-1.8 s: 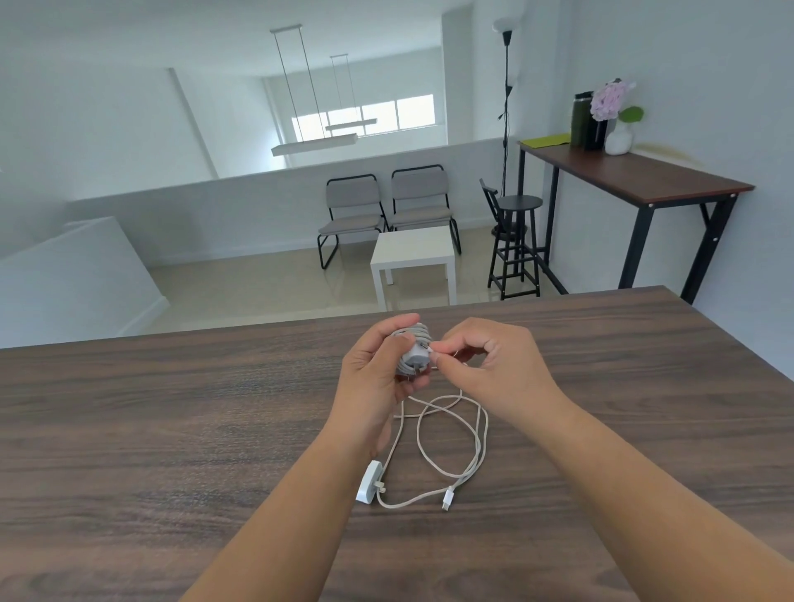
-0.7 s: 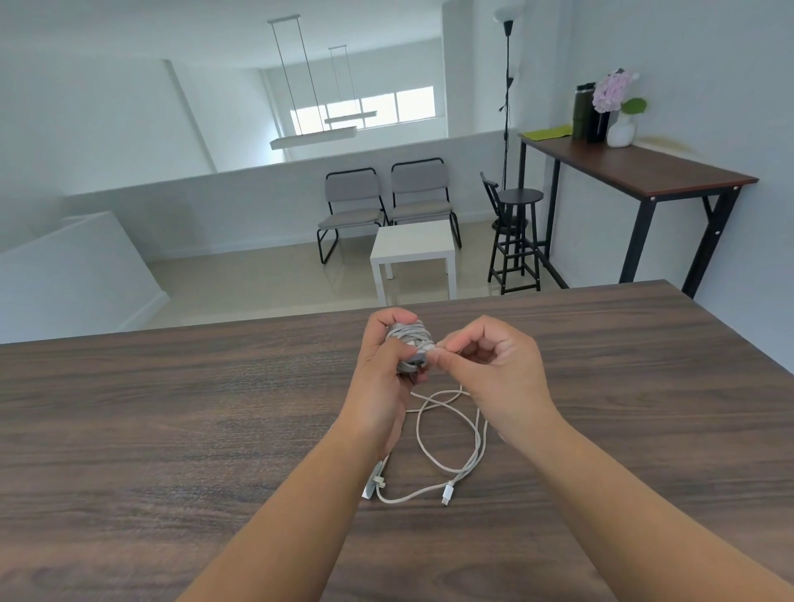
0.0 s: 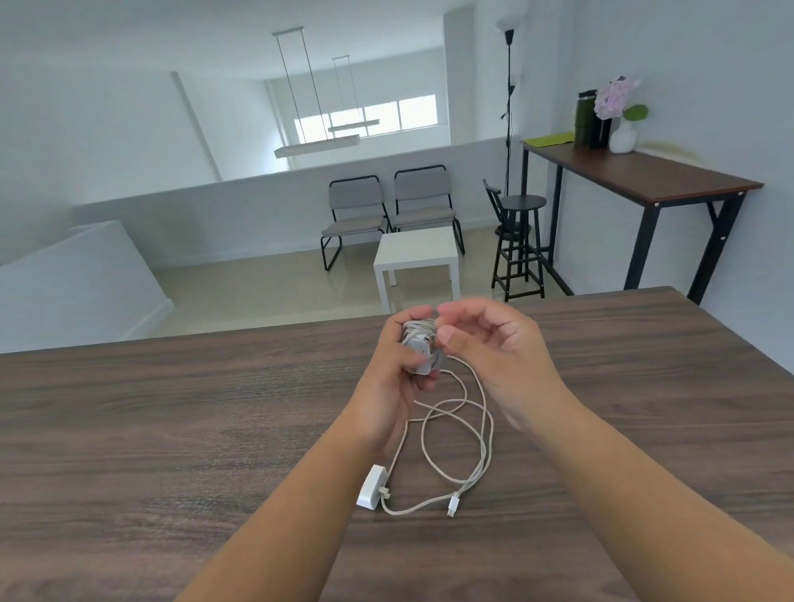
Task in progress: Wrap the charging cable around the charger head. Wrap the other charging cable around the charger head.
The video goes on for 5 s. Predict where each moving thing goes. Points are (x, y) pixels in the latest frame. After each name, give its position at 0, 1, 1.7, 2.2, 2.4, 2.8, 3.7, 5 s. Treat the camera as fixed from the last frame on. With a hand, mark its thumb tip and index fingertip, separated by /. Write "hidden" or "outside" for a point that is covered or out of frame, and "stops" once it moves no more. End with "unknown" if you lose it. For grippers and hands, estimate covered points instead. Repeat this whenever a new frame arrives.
small white charger with thin cable: (422, 346) (405, 364) (308, 440) (295, 474) (296, 475) (284, 472) (294, 467) (294, 467)
large white square charger with cable: (372, 487) (372, 487) (372, 487) (353, 484) (355, 480) (378, 442) (400, 413) (419, 394)
left hand: (428, 358)/(437, 318) (405, 348)/(417, 326) (329, 433)/(319, 409) (320, 492)/(308, 446) (322, 494)/(306, 444) (317, 460)/(320, 446) (393, 406)/(406, 396) (417, 398)/(408, 363)
right hand: (439, 334)/(439, 316) (428, 358)/(422, 353) (401, 432)/(389, 413) (371, 503)/(374, 454) (353, 511)/(357, 449) (377, 465)/(386, 415) (423, 386)/(426, 334) (438, 374)/(441, 380)

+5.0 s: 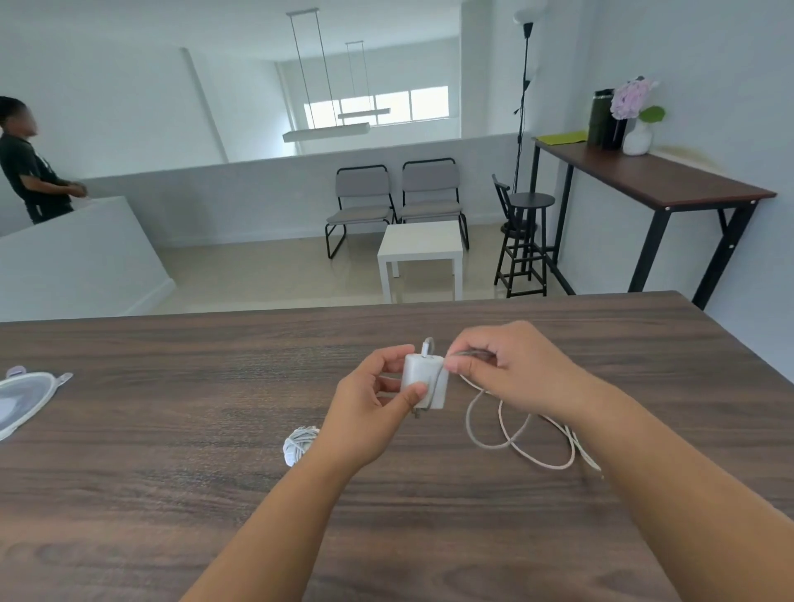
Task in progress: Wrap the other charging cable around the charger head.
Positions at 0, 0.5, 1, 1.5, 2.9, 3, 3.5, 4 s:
large white square charger with cable: (424, 380) (430, 379) (432, 382) (416, 357) (393, 342) (391, 342) (399, 368) (419, 392)
left hand: (421, 385)/(414, 350) (412, 384)/(425, 357) (416, 388)/(423, 357) (409, 364)/(398, 336) (382, 352)/(387, 332) (382, 348)/(376, 333) (401, 379)/(391, 340) (413, 401)/(418, 350)
right hand: (444, 362)/(447, 368) (438, 341)/(423, 360) (437, 372)/(416, 385) (430, 386)/(422, 390) (412, 384)/(407, 390) (412, 400)/(411, 401) (426, 365)/(435, 373) (434, 342)/(435, 353)

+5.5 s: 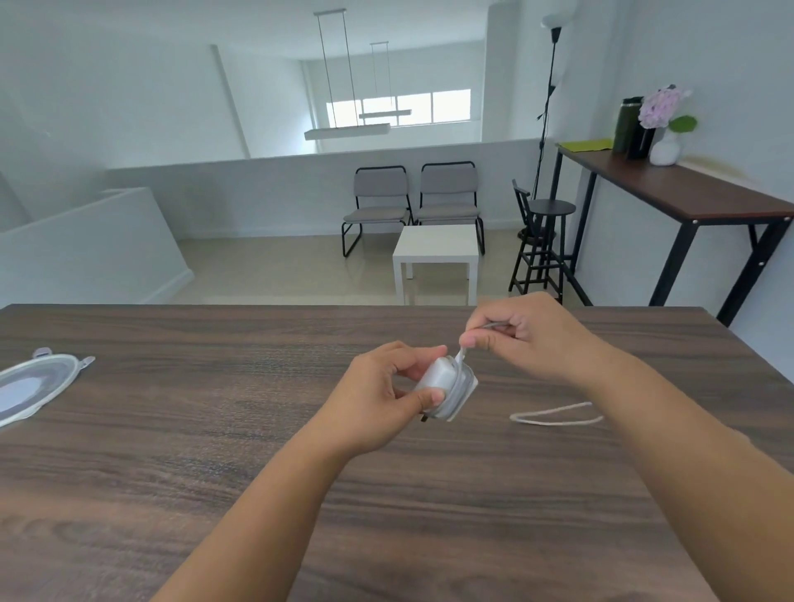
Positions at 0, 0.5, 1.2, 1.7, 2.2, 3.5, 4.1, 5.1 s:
large white square charger with cable: (447, 387) (462, 383) (427, 334) (407, 339) (426, 345) (412, 372) (418, 352) (446, 399)
left hand: (438, 390)/(445, 347) (447, 385)/(452, 345) (413, 343)/(410, 317) (398, 346)/(385, 320) (411, 353)/(414, 315) (433, 386)/(416, 353) (415, 362)/(404, 335) (432, 399)/(436, 365)
right hand: (458, 335)/(462, 342) (465, 331)/(461, 343) (441, 388)/(449, 409) (458, 366)/(463, 378) (446, 330)/(453, 343) (434, 362)/(424, 371) (443, 374)/(434, 383) (452, 363)/(451, 375)

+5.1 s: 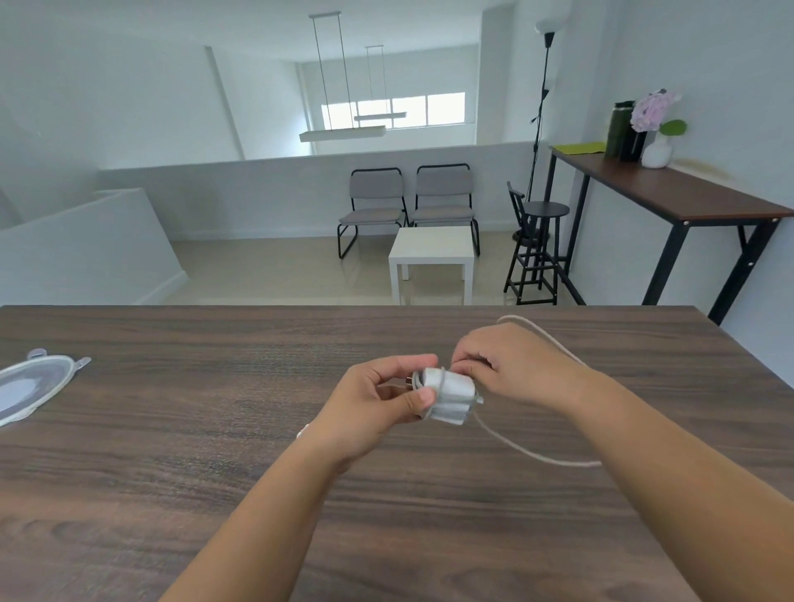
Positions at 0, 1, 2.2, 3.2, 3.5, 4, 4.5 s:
large white square charger with cable: (447, 395) (423, 342) (422, 372) (442, 366) (432, 342) (444, 351) (443, 380)
left hand: (433, 394)/(437, 360) (395, 341)/(404, 333) (423, 374)/(412, 349) (439, 390)/(428, 355) (433, 362)/(409, 334) (421, 357)/(423, 337) (422, 375)/(430, 359)
right hand: (452, 359)/(451, 371) (434, 388)/(420, 397) (440, 349)/(428, 350) (484, 340)/(463, 340) (465, 370)/(450, 348) (466, 380)/(455, 395) (441, 408)/(431, 400)

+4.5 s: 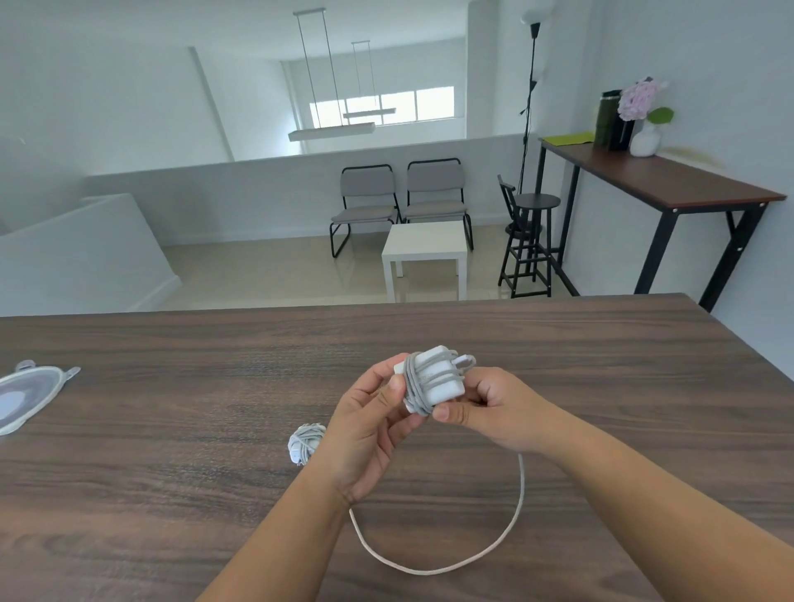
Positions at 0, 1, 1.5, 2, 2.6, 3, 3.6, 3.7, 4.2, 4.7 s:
large white square charger with cable: (432, 379) (426, 385) (435, 388) (449, 463) (431, 409) (427, 384) (455, 441) (452, 442) (430, 399) (437, 410)
left hand: (409, 374)/(419, 358) (433, 405)/(414, 375) (412, 396)/(421, 377) (437, 462)/(440, 430) (432, 418)/(420, 393) (406, 389)/(415, 373) (442, 440)/(444, 409) (442, 445)/(443, 410) (434, 406)/(417, 377) (435, 409)/(427, 408)
right hand: (430, 407)/(421, 398) (452, 394)/(435, 371) (458, 421)/(448, 421) (465, 426)/(465, 436) (455, 414)/(445, 402) (451, 413)/(443, 412) (470, 410)/(467, 417) (464, 414)/(464, 420) (455, 397)/(451, 400) (454, 400)/(438, 394)

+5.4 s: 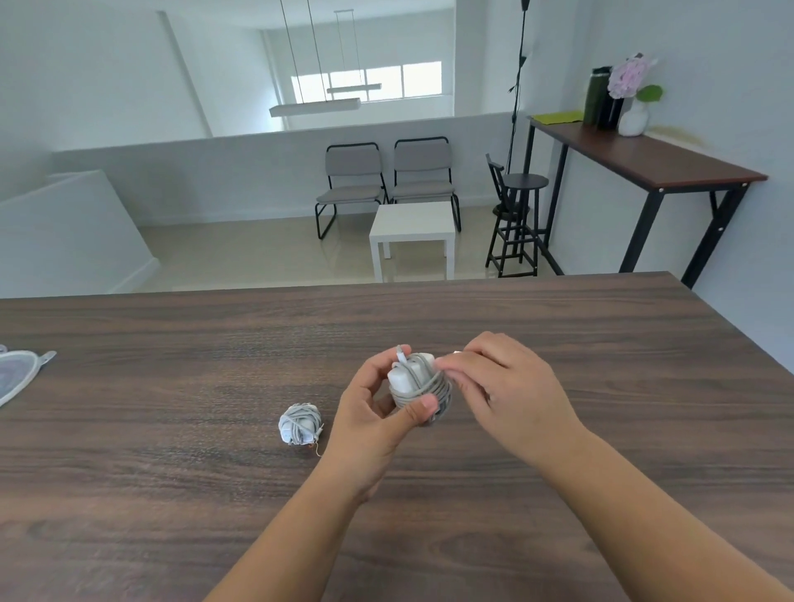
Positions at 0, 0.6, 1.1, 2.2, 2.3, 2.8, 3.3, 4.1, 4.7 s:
large white square charger with cable: (419, 384) (411, 381) (409, 385) (404, 360) (407, 357) (405, 368) (415, 366) (410, 375) (412, 378)
left hand: (434, 406)/(413, 357) (425, 385)/(409, 355) (416, 373)/(417, 367) (421, 378)/(390, 336) (425, 380)/(390, 332) (431, 388)/(396, 341) (445, 392)/(404, 341) (429, 389)/(410, 349) (419, 376)/(417, 353)
right hand: (454, 364)/(443, 361) (445, 376)/(440, 369) (436, 394)/(429, 381) (433, 391)/(438, 377) (436, 389)/(438, 376) (426, 397)/(439, 387) (434, 398)/(455, 387) (439, 402)/(438, 388) (449, 394)/(441, 387)

